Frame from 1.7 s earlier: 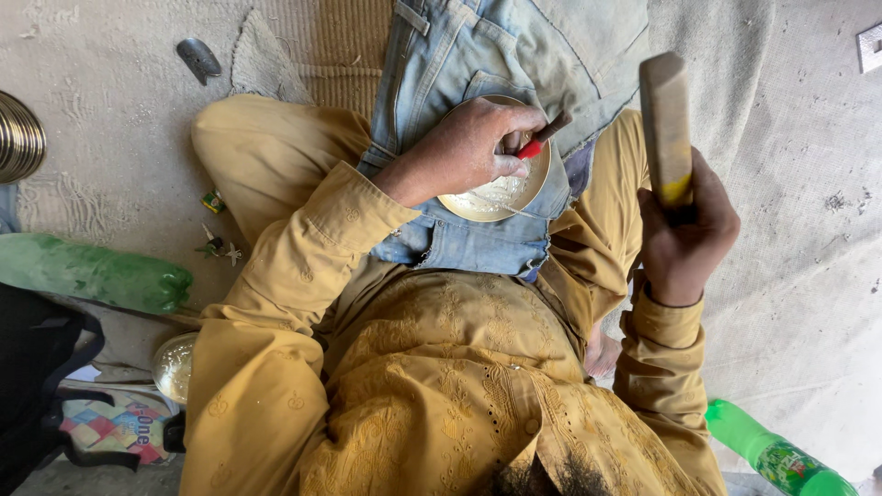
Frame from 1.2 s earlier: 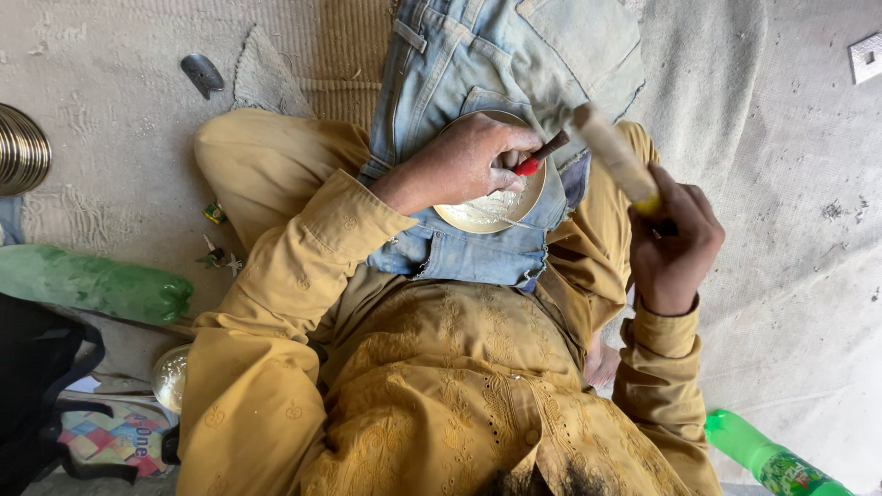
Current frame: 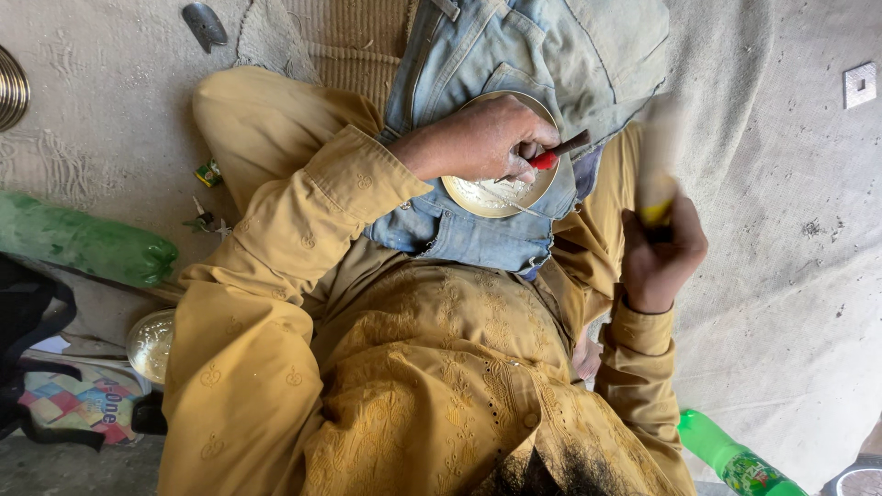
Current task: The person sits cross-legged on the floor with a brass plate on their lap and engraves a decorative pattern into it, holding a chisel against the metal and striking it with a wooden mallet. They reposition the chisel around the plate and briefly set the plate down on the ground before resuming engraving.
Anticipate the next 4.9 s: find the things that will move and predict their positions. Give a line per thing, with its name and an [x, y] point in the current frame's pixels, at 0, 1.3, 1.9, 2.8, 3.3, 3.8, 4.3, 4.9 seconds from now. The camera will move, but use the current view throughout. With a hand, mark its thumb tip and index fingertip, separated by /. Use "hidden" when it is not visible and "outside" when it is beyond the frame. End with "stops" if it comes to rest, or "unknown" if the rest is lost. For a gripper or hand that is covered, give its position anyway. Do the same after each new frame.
metal chisel with red band: [550, 157] [551, 164] [550, 171] [547, 176] [543, 178] [538, 183] [536, 188] [533, 190]
wooden mallet stick with yellow band: [659, 172] [663, 177] [637, 193] [644, 205] [633, 213] [607, 219] [632, 229] [623, 228]
left hand: [530, 184]/[543, 160] [525, 194]/[534, 167] [525, 198]/[537, 177] [516, 199]/[538, 181] [511, 203]/[532, 191] [509, 204]/[529, 195] [502, 204]/[525, 192] [500, 203]/[524, 196]
right hand: [625, 215]/[654, 177] [615, 226]/[644, 191] [610, 234]/[635, 202] [602, 248]/[629, 216] [597, 251]/[634, 221] [597, 258]/[626, 236] [593, 267]/[617, 239] [591, 266]/[616, 238]

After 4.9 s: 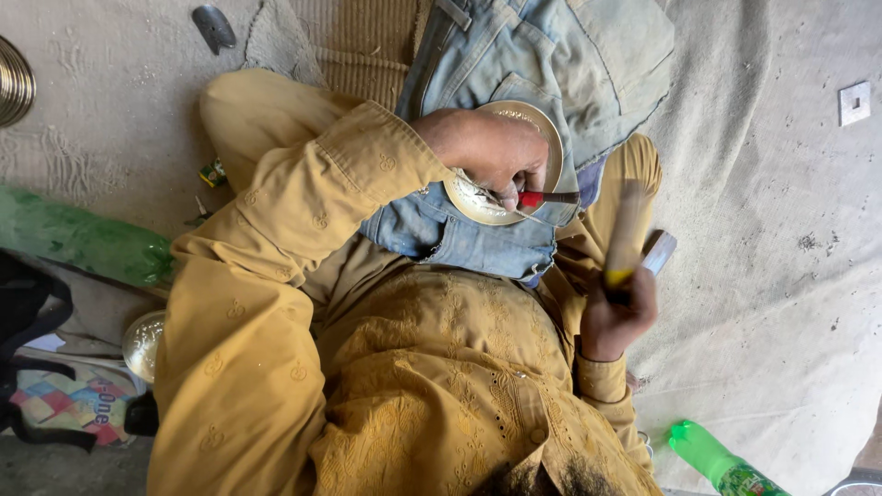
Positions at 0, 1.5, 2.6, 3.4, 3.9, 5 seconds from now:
metal chisel with red band: [537, 198] [523, 142] [513, 135] [506, 137] [500, 138] [489, 142]
wooden mallet stick with yellow band: [626, 238] [678, 132] [613, 130] [615, 108] [586, 118] [602, 87]
left hand: [504, 211]/[528, 204] [520, 160]/[529, 129] [515, 157]/[522, 117] [508, 159]/[512, 117] [509, 159]/[499, 138] [499, 165]/[484, 152]
right hand: [593, 276]/[619, 248] [650, 190]/[692, 152] [646, 149]/[656, 124] [667, 136]/[666, 106] [643, 133]/[623, 107] [673, 120]/[642, 86]

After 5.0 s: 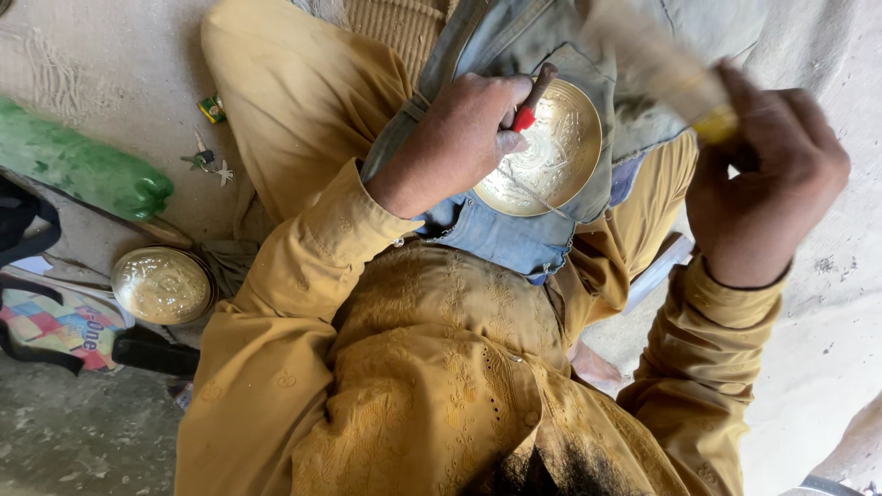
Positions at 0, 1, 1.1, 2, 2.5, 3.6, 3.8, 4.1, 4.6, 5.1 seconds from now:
engraved brass plate: [537, 147] [537, 147] [537, 147] [537, 147] [537, 147] [557, 117] [549, 117] stops
metal chisel with red band: [526, 116] [522, 116] [521, 117] [519, 119] [519, 119] [509, 78] [502, 85] [531, 111] [605, 147] [605, 150]
wooden mallet stick with yellow band: [667, 72] [662, 54] [620, 90] [657, 39] [612, 90] [662, 112] [646, 99] [671, 108] [679, 192] [696, 203]
left hand: [533, 143]/[519, 126] [530, 147]/[514, 124] [529, 147]/[511, 124] [528, 150]/[511, 131] [528, 148]/[509, 131] [503, 89]/[509, 57] [488, 85]/[501, 58] [531, 103]/[533, 91] [585, 171]/[636, 134] [579, 169]/[629, 144]
right hand: [739, 122]/[715, 77] [737, 105]/[707, 64] [700, 107]/[672, 90] [736, 92]/[706, 53] [692, 112]/[671, 89] [600, 159]/[640, 151] [595, 145]/[635, 136] [607, 151]/[646, 152] [634, 231]/[690, 206] [653, 234]/[691, 210]

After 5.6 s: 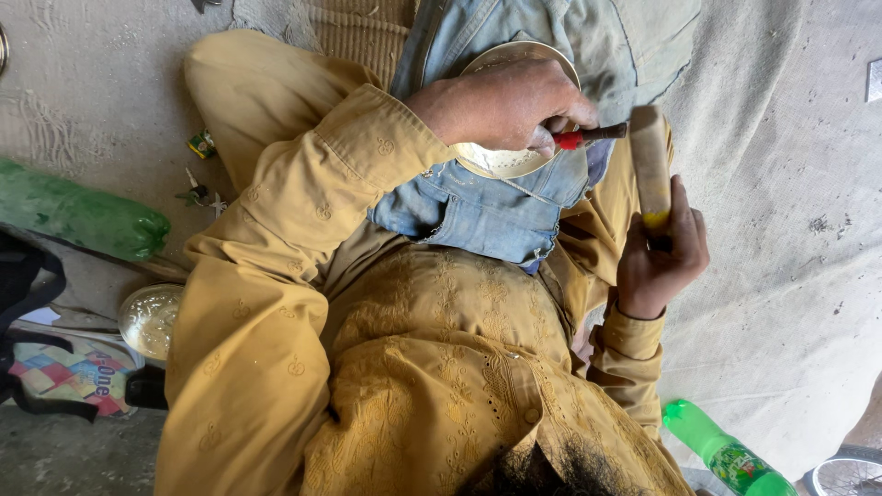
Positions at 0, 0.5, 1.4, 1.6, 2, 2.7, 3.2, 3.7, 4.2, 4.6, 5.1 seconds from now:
metal chisel with red band: [575, 139] [570, 140] [562, 147] [561, 146] [556, 147] [546, 152] [544, 150] [539, 151] [535, 150] [529, 150] [525, 151]
wooden mallet stick with yellow band: [652, 172] [679, 180] [692, 191] [690, 192] [672, 192] [623, 197] [655, 199] [609, 195] [654, 199] [640, 195] [607, 203]
left hand: [551, 161]/[586, 133] [546, 163]/[575, 136] [541, 167]/[566, 148] [539, 166]/[558, 143] [531, 166]/[544, 149] [518, 167]/[541, 152] [516, 164]/[535, 150] [512, 163]/[534, 153] [509, 166]/[534, 154] [501, 166]/[528, 151] [496, 165]/[518, 152]
right hand: [644, 217]/[675, 185] [636, 216]/[684, 184] [631, 225]/[658, 202] [627, 225]/[653, 202] [618, 226]/[654, 199] [607, 233]/[642, 202] [609, 233]/[650, 208] [598, 232]/[629, 205] [598, 229]/[619, 224] [598, 228]/[622, 212] [592, 226]/[623, 203]

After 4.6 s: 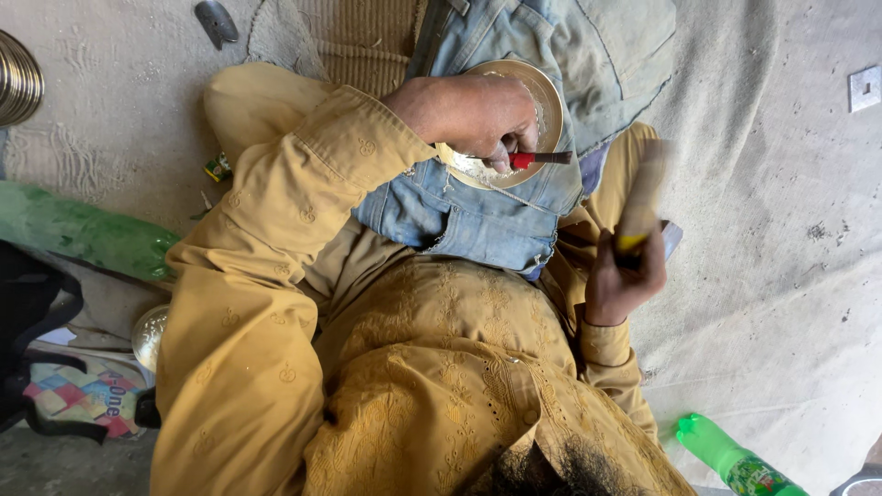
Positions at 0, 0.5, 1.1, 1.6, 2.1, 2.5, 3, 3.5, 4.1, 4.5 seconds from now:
engraved brass plate: [499, 124] [499, 124] [521, 119] [523, 128] stops
metal chisel with red band: [528, 160] [524, 161] [478, 87] [489, 104] [488, 104] [486, 105] [488, 109] [488, 119] [488, 125] [490, 127]
wooden mallet stick with yellow band: [644, 200] [610, 209] [602, 74] [603, 67] [571, 54] [574, 63] [593, 30] [568, 77] stops
left hand: [500, 177]/[527, 161] [496, 176]/[517, 162] [495, 105]/[487, 70] [508, 119]/[489, 64] [504, 121]/[490, 91] [505, 119]/[490, 98] [505, 130]/[488, 100] [505, 138]/[490, 116] [504, 146]/[484, 127] [505, 148]/[489, 127]
right hand: [603, 235]/[626, 218] [597, 233]/[626, 208] [564, 133]/[595, 101] [639, 126]/[645, 72] [676, 74]/[639, 21] [684, 58]/[636, 29] [685, 72]/[630, 45] [668, 72]/[626, 56] [662, 70]/[630, 57] [678, 76]/[636, 58]

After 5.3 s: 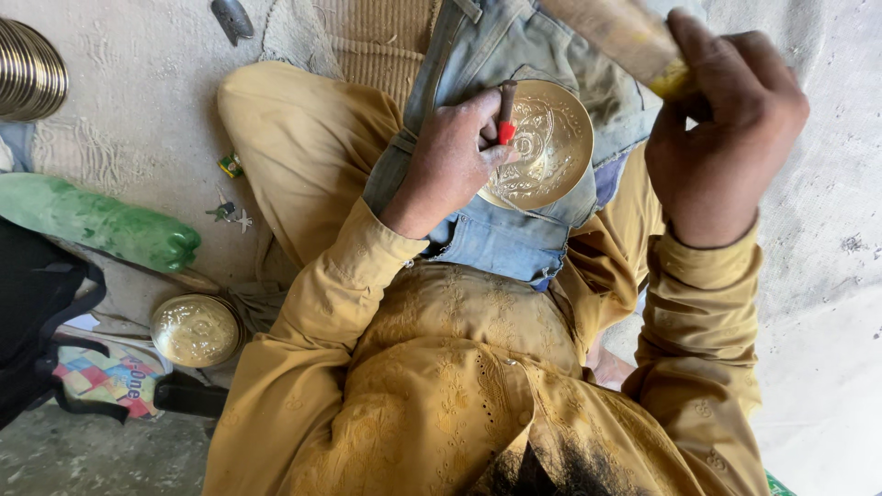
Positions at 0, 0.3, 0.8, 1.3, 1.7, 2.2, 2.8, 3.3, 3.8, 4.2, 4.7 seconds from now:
engraved brass plate: [531, 145] [531, 145] [531, 145] [552, 155] [537, 127] [526, 127] stops
metal chisel with red band: [506, 128] [506, 130] [490, 115] [475, 134] [465, 120] [465, 110] [546, 114] [557, 116] [565, 115] [570, 118] [571, 128]
wooden mallet stick with yellow band: [627, 41] [586, 84] [648, 84] [645, 178] [612, 82] [606, 104] [660, 139] [666, 128] [683, 121] [697, 129] [685, 146]
left hand: [520, 154]/[502, 127] [524, 154]/[506, 128] [511, 132]/[495, 115] [478, 130]/[481, 111] [472, 134]/[478, 80] [461, 124]/[462, 99] [555, 133]/[555, 89] [562, 138]/[566, 99] [565, 138]/[566, 106] [564, 140]/[566, 111] [559, 148]/[565, 124]
right hand: [696, 87]/[655, 52] [686, 76]/[647, 55] [663, 133]/[674, 98] [600, 165]/[640, 140] [581, 125]/[602, 102] [575, 142]/[598, 129] [626, 194]/[662, 155] [694, 183]/[719, 142] [707, 182]/[724, 141] [705, 180]/[729, 141] [684, 193]/[714, 159]

